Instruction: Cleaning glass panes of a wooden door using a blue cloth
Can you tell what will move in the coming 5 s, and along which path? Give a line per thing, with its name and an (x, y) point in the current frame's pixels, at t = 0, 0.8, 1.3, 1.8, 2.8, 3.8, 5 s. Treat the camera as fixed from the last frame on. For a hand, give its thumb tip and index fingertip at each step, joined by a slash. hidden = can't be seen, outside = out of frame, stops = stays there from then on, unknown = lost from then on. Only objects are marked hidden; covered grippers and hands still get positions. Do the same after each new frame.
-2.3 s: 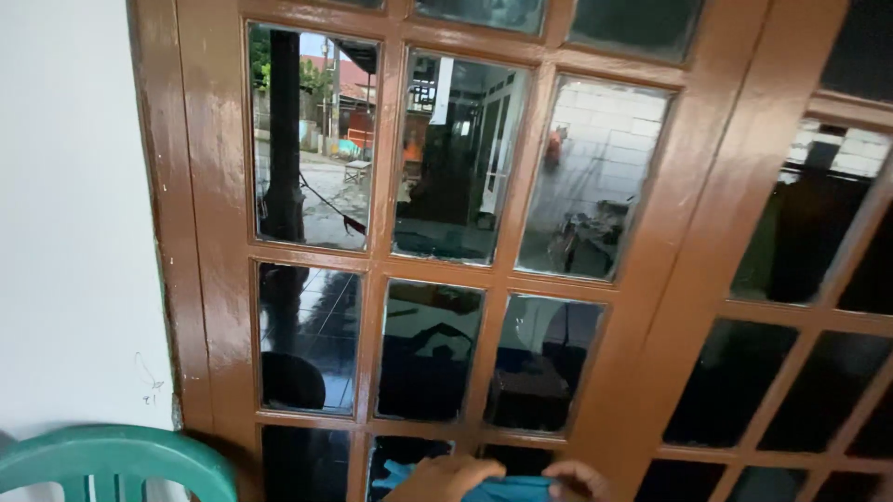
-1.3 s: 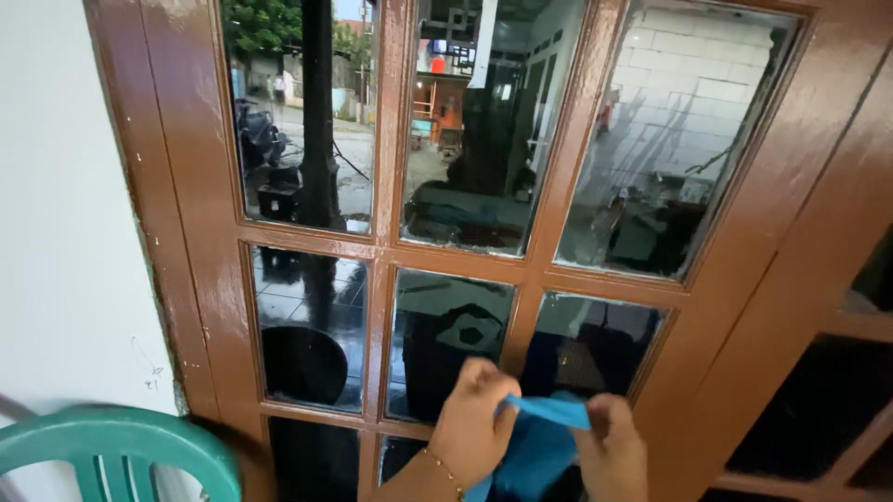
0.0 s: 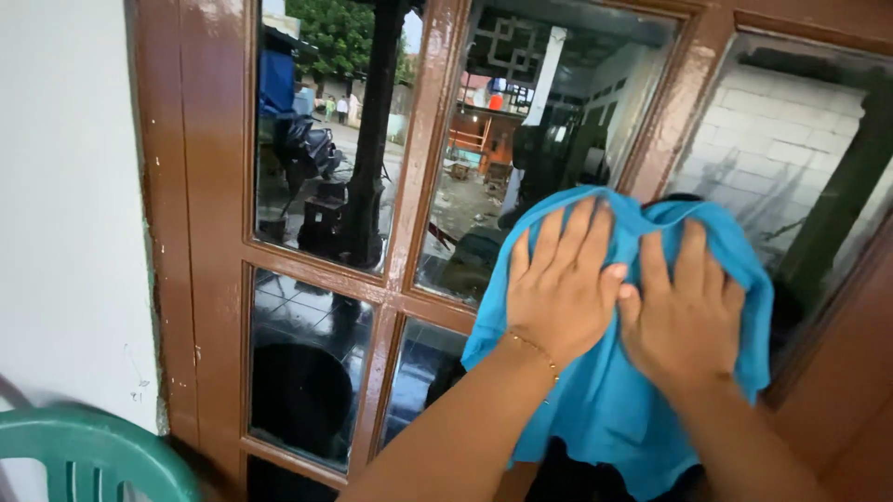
blue cleaning cloth: (617, 342) (667, 196) (687, 192) (712, 230) (648, 387) (735, 271) (829, 230)
left hand: (620, 262)/(604, 207) (674, 99)/(669, 39) (703, 97)/(707, 26) (753, 122)/(747, 66) (656, 347)/(663, 305) (747, 193)/(768, 112) (865, 135)/(881, 64)
right hand: (623, 281)/(651, 234) (677, 115)/(709, 44) (698, 97)/(726, 29) unknown

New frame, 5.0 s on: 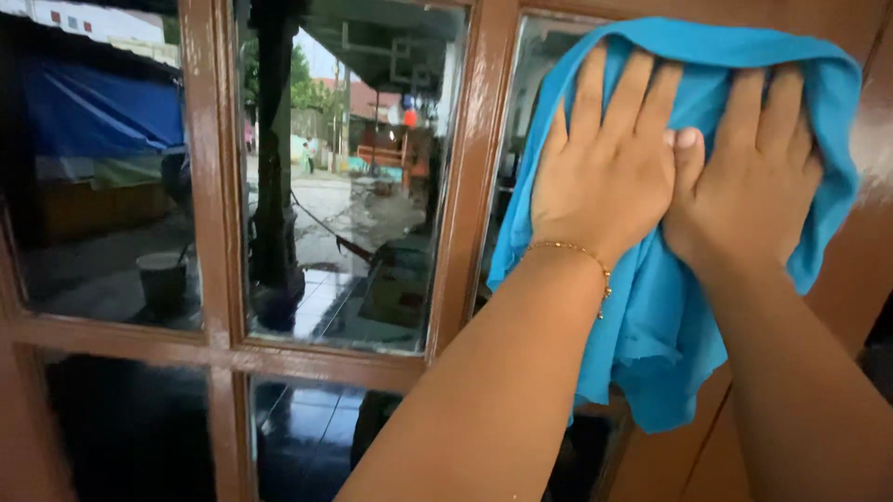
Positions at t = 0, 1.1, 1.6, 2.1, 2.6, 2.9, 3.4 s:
blue cleaning cloth: (667, 223) (441, 151) (373, 142) (337, 175) (269, 347) outside outside
left hand: (679, 127)/(676, 57) (417, 57)/outside (329, 22)/outside (298, 71)/outside (219, 283)/(207, 243) (223, 421)/(219, 414) (246, 474)/(274, 449)
right hand: (685, 126)/(762, 55) (435, 64)/outside (339, 18)/outside (298, 65)/outside (238, 278)/(222, 265) (239, 469)/(263, 410) outside

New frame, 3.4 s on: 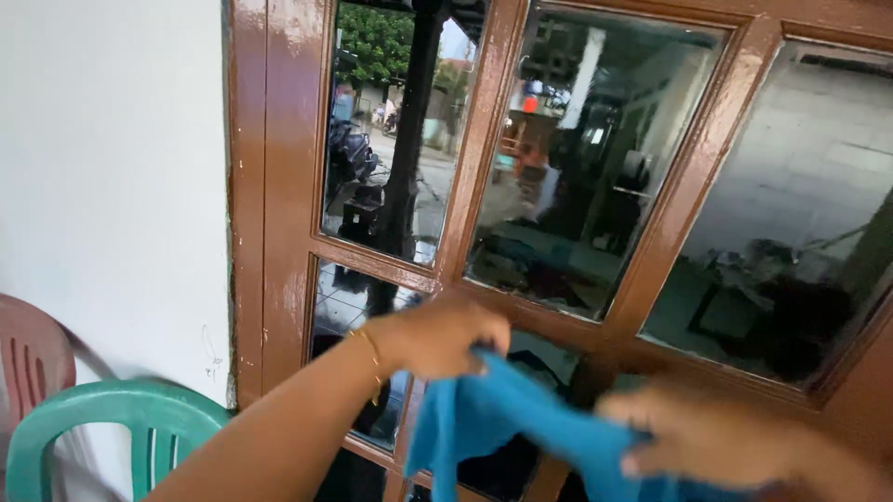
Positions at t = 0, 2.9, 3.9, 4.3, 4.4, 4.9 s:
blue cleaning cloth: (523, 425) (508, 116) (412, 108) (403, 208) (404, 236) (479, 290)
left hand: (485, 368)/(500, 358) (500, 61)/(478, 18) (405, 99)/(378, 43) (391, 199)/(356, 157) (390, 224)/(358, 185) (466, 295)/(442, 254)
right hand: (609, 435)/(604, 445) (519, 61)/(540, 8) (417, 111)/(447, 40) (405, 199)/(411, 143) (405, 221)/(406, 178) (481, 294)/(474, 252)

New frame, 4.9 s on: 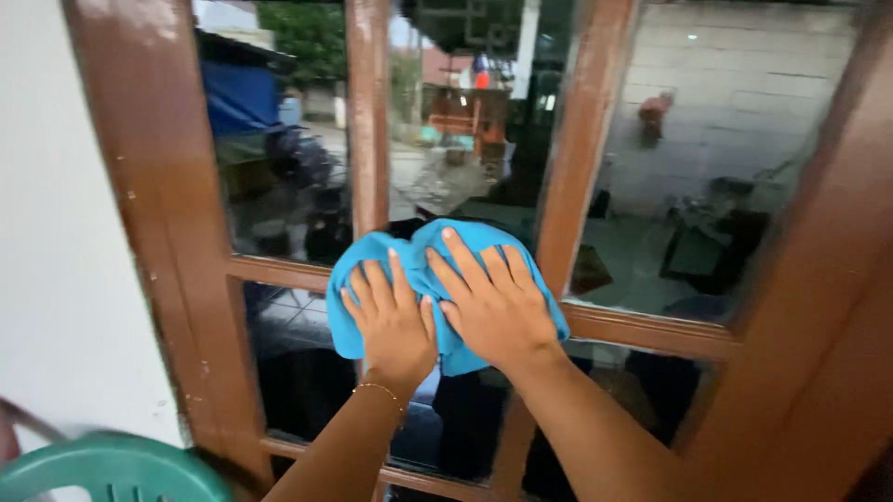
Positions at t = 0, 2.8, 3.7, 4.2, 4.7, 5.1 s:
blue cleaning cloth: (440, 293) (737, 206) (646, 455) outside (541, 386) (527, 433)
left hand: (427, 300)/(392, 256) (760, 176)/(781, 122) (673, 469)/(654, 438) outside (529, 379)/(527, 373) (530, 431)/(521, 458)
right hand: (442, 298)/(423, 251) (789, 199)/(856, 132) (672, 464)/(712, 435) outside (559, 400)/(586, 364) (543, 456)/(565, 425)

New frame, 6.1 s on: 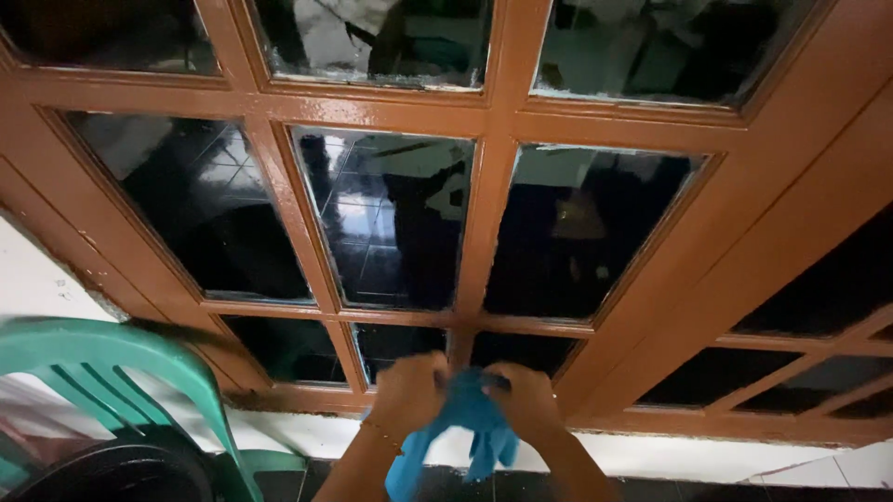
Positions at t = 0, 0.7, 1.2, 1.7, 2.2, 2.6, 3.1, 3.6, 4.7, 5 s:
blue cleaning cloth: (460, 421) (435, 230) (417, 212) (401, 324) (403, 341) (439, 341) (489, 340) (520, 342) (579, 350) (601, 346)
left hand: (438, 386)/(446, 383) (411, 233)/(379, 193) (395, 196)/(346, 161) (388, 316)/(359, 294) (396, 354)/(373, 321) (435, 365)/(433, 324) (474, 369)/(472, 321) (508, 374)/(494, 323) (569, 384)/(577, 327) (580, 382)/(589, 325)
right hand: (486, 388)/(483, 373) (444, 231)/(453, 186) (429, 217)/(446, 169) (404, 323)/(389, 295) (404, 361)/(402, 328) (447, 357)/(451, 334) (510, 343)/(511, 319) (552, 351)/(549, 319) (615, 354)/(622, 327) (626, 347)/(639, 314)

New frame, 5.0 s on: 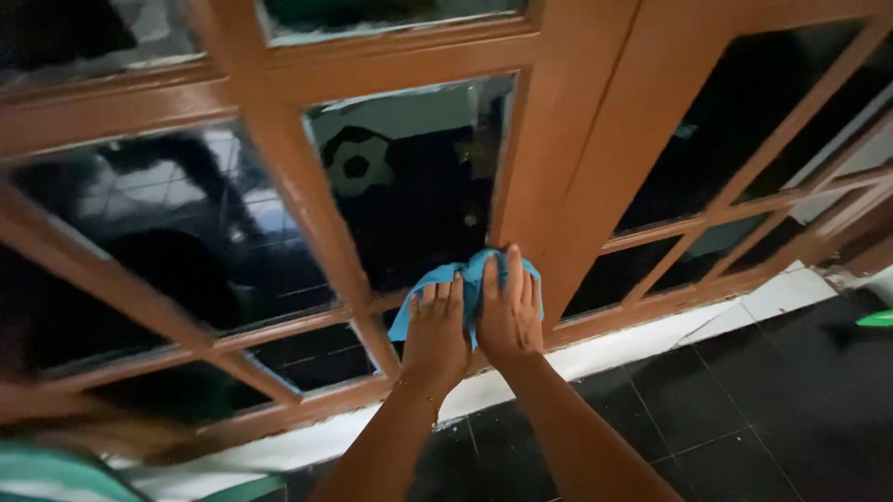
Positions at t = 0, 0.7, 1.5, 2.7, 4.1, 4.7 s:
blue cleaning cloth: (469, 293) (496, 210) (561, 67) outside (249, 91) (439, 75)
left hand: (464, 331)/(457, 275) (470, 217)/(478, 171) (577, 47)/outside unknown
right hand: (486, 289)/(489, 254) (532, 197)/(541, 151) (654, 54)/outside unknown

